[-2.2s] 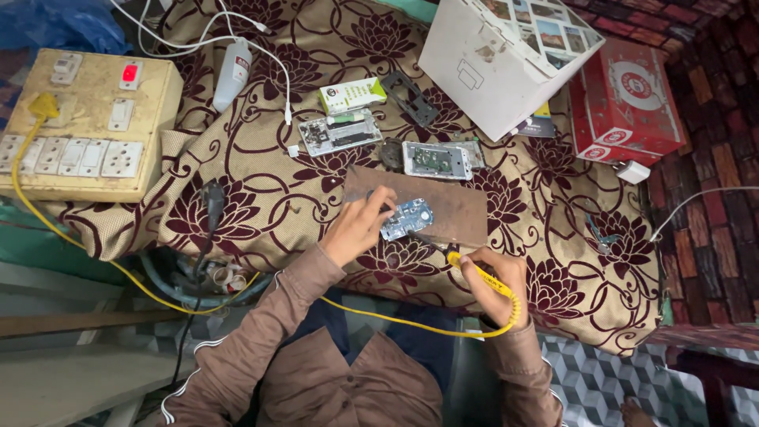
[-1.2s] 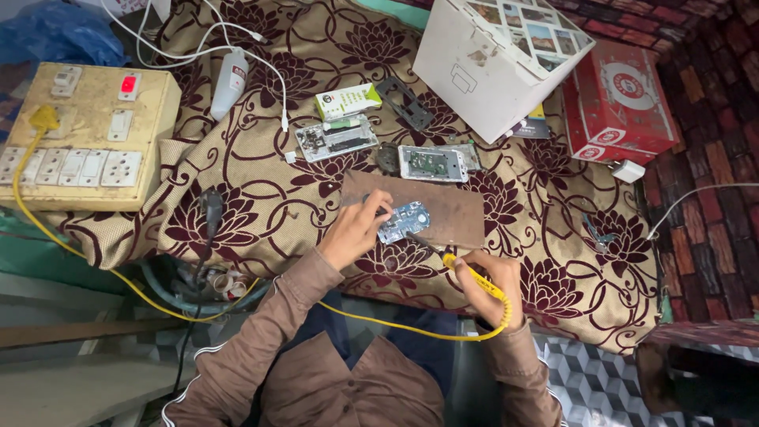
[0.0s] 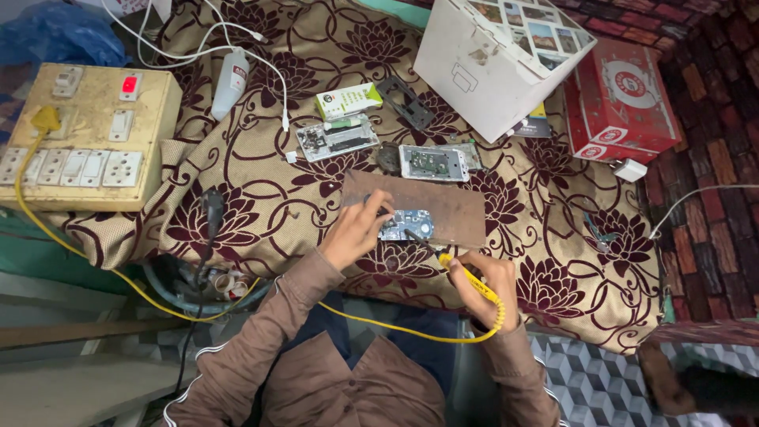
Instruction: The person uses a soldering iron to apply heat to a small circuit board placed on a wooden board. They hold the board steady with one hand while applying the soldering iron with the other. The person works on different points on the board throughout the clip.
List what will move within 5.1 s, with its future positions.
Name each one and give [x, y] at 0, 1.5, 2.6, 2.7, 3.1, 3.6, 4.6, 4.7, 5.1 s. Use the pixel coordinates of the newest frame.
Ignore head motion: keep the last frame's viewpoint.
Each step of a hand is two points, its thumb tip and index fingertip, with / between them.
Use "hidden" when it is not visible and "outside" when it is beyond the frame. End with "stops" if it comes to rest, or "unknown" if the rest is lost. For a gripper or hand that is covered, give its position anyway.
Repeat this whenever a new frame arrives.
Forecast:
yellow soldering iron: [452, 264] [474, 258] stops
right hand: [454, 264]/[453, 267] [478, 255]/[480, 259] stops

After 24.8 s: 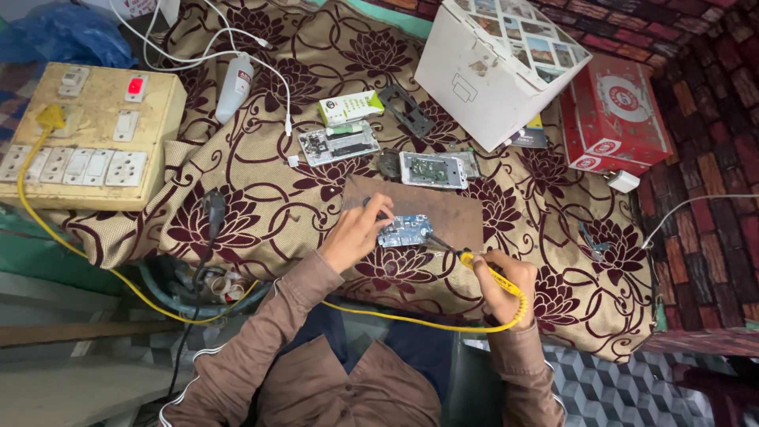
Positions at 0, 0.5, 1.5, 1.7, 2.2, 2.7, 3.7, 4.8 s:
yellow soldering iron: [472, 261] [470, 260] [467, 259] [461, 260] [451, 260] stops
right hand: [475, 265]/[474, 260] [474, 257]/[475, 261] [472, 257]/[472, 262] [465, 260]/[463, 258] [456, 258]/[454, 256] [455, 256]/[453, 262] [458, 255]/[457, 268] [463, 251]/[457, 268]

